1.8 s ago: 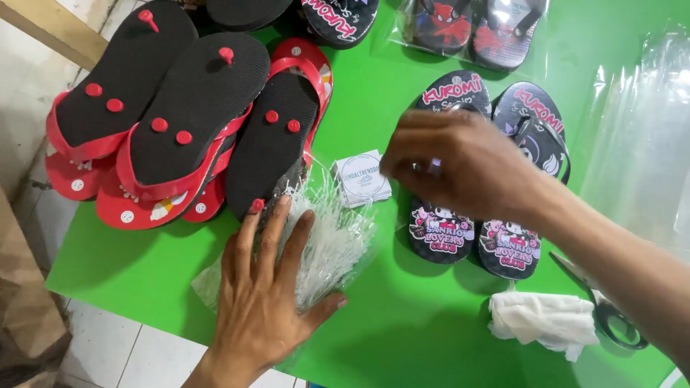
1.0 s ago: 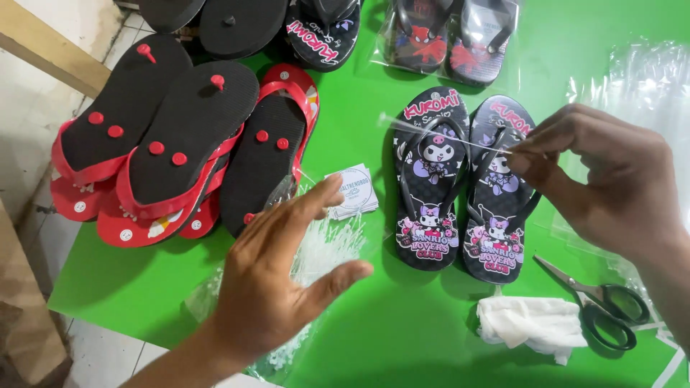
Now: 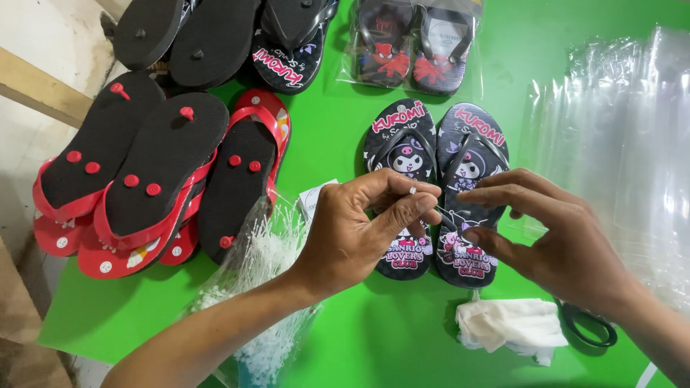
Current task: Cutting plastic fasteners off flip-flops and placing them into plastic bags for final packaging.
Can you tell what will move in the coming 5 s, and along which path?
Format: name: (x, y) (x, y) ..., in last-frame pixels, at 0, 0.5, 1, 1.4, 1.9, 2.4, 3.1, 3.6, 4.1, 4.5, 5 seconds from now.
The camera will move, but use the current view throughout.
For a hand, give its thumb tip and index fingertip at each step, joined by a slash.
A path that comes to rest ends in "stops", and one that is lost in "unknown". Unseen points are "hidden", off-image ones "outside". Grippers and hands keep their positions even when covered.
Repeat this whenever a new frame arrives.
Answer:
thin white plastic loop fastener: (437, 212) (469, 213) (466, 211) (443, 198) (443, 204) (445, 207) (461, 236) (459, 237) (460, 239) (460, 243) (459, 252)
black-handled scissors: (577, 316) (577, 316) (577, 316) (568, 295) (572, 297) (527, 225) (498, 235) (498, 234) (502, 238) (504, 242) (514, 249)
left hand: (429, 205)/(434, 197) (472, 207)/(472, 204) (463, 205)/(460, 208) (448, 200)/(447, 205) (440, 199)/(451, 199) (447, 205)/(455, 211) (454, 230)/(463, 225) (458, 231)/(462, 232) (455, 230)/(461, 230) (460, 234)/(463, 237) (462, 238)/(469, 240)
right hand: (468, 243)/(462, 201) (471, 239)/(458, 238) (480, 245)/(470, 230) (580, 310)/(568, 272) (590, 329)/(573, 285) (512, 276)/(517, 214) (515, 277)/(504, 225) (517, 271)/(503, 226) (519, 277)/(508, 228) (518, 277)/(509, 233) (530, 291)/(515, 235)

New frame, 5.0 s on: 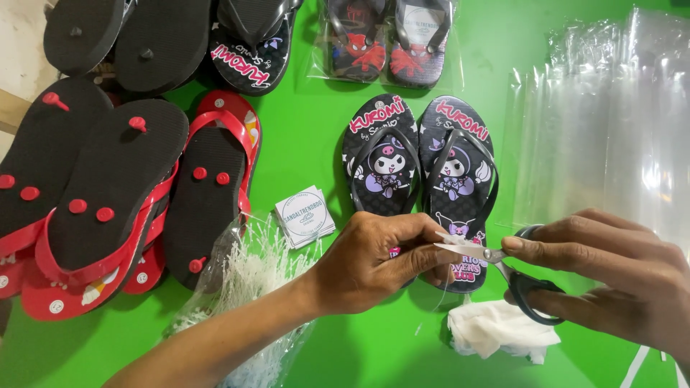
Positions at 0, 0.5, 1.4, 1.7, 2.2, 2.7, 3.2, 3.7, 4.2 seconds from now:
thin white plastic loop fastener: (447, 269) (439, 258) (427, 222) (426, 220) (421, 214) (406, 210) (395, 212) (406, 210) (415, 209)
black-handled scissors: (505, 261) (519, 242) (495, 248) (493, 244) (496, 241) (497, 248) stops
left hand: (450, 256)/(457, 255) (450, 250)/(449, 251) (434, 228)/(426, 235) (438, 231)/(431, 237) (430, 220)/(430, 213) (422, 215)/(423, 218) (419, 219)/(412, 227) (424, 214)/(422, 219) (423, 212)/(420, 218)
right hand: (522, 300)/(504, 244) (524, 292)/(519, 228) (500, 277)/(506, 241) (499, 274)/(505, 239) (502, 274)/(505, 234) (507, 281)/(505, 243) (503, 275)/(504, 242) (509, 279)/(503, 238) (508, 280)/(505, 236)

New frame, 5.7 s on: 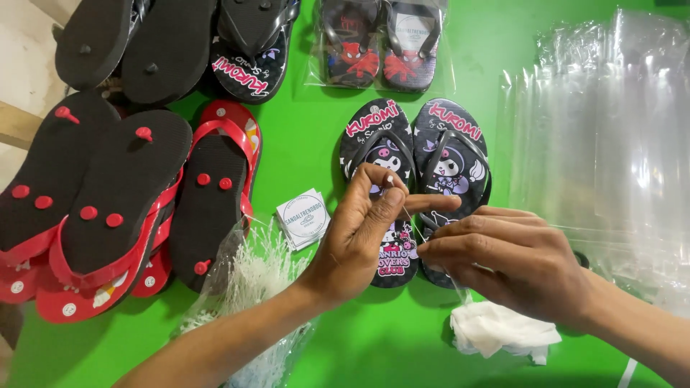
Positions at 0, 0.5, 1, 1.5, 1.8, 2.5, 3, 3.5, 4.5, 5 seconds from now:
thin white plastic loop fastener: (412, 221) (441, 184) (420, 185) (419, 179) (427, 173) (419, 163) (420, 170) (422, 176) (417, 182) (423, 182)
left hand: (398, 193)/(400, 199) (414, 207)/(415, 198) (393, 196)/(394, 174) (401, 174)/(394, 176) (393, 168)/(391, 161) (413, 165)/(413, 159) (416, 172)/(413, 170) (418, 175)/(411, 175) (417, 185)/(409, 184) (415, 182)/(412, 179)
right hand: (440, 264)/(425, 250) (501, 190)/(481, 173) (449, 178)/(461, 181) (439, 180)/(444, 175) (459, 179)/(465, 167) (433, 166)/(443, 148) (440, 175)/(437, 156) (429, 180)/(431, 170) (426, 194)/(423, 185) (432, 183)/(433, 178)

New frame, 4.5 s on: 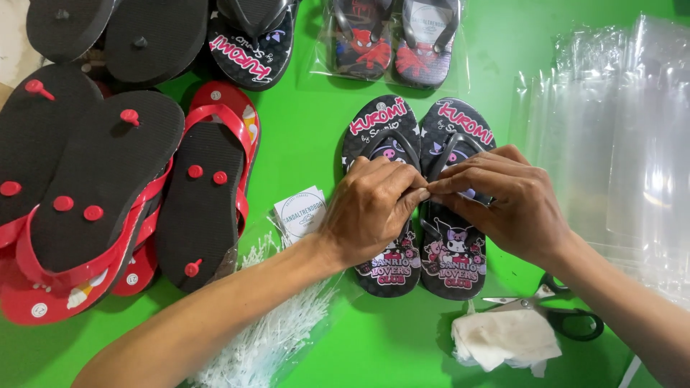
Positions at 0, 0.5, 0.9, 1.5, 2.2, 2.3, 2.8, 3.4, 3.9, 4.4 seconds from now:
thin white plastic loop fastener: (427, 189) (433, 189) (427, 191) (427, 190) (419, 212) stops
black-handled scissors: (541, 304) (541, 304) (541, 304) (541, 304) (541, 304) (541, 304) (535, 299) (484, 267) (468, 252) (462, 242)
left hand: (428, 192)/(419, 191) (427, 189)/(424, 187) (421, 191)/(421, 193) (424, 192)/(423, 190) (399, 289)/(393, 226) (400, 292)/(394, 223) (395, 288)/(397, 236) (398, 292)/(395, 218) stops
right hand: (437, 203)/(435, 193) (444, 192)/(445, 187) (432, 199)/(434, 192) (435, 205)/(436, 186) (590, 353)/(569, 303) (588, 348)/(567, 300) (573, 323)/(544, 283) (532, 310)/(509, 254) (509, 301)/(483, 254) (505, 274)/(477, 241)

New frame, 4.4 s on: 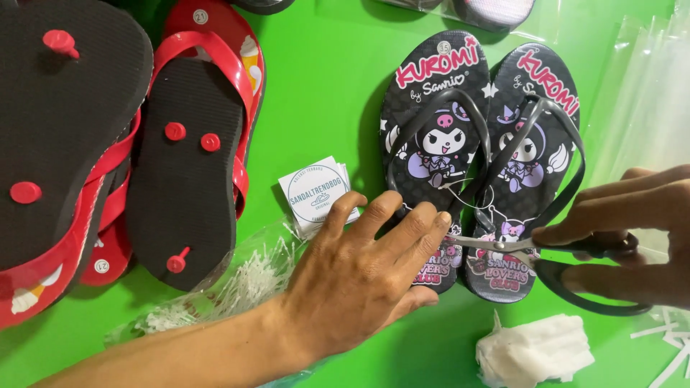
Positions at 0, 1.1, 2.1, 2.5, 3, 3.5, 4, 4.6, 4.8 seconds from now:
black-handled scissors: (528, 251) (528, 260) (524, 287) (513, 300) (529, 311) (548, 318) (575, 293) (560, 265) (559, 265)
left hand: (431, 298)/(445, 216) (431, 300)/(446, 217) (433, 299)/(447, 216) (436, 300)/(445, 215) (438, 299)/(439, 223) (440, 221)/(430, 236) (437, 270)/(442, 233) (433, 280)/(445, 231) (431, 280)/(446, 230)
right hand: (561, 282)/(529, 238) (551, 290)/(527, 251) (535, 312)/(516, 275) (514, 336)/(501, 289) (517, 325)/(517, 288) (524, 327)/(522, 287) (542, 308)/(529, 251) (550, 280)/(527, 227) (547, 279)/(523, 230)

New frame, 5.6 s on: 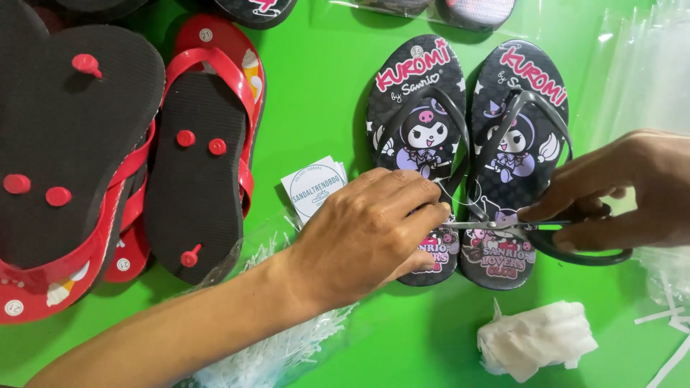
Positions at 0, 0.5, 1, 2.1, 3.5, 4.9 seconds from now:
black-handled scissors: (523, 228) (520, 240) (514, 248) (508, 261) (530, 309) (590, 301)
left hand: (430, 269)/(436, 219) (429, 268)/(443, 213) (428, 266)/(443, 212) (429, 265)/(443, 211) (473, 239)/(489, 248) unknown
right hand: (563, 243)/(521, 220) (549, 270)/(517, 233) (545, 280)/(524, 247) (529, 302)/(511, 262) (544, 357)/(542, 310) (613, 329)/(605, 291)

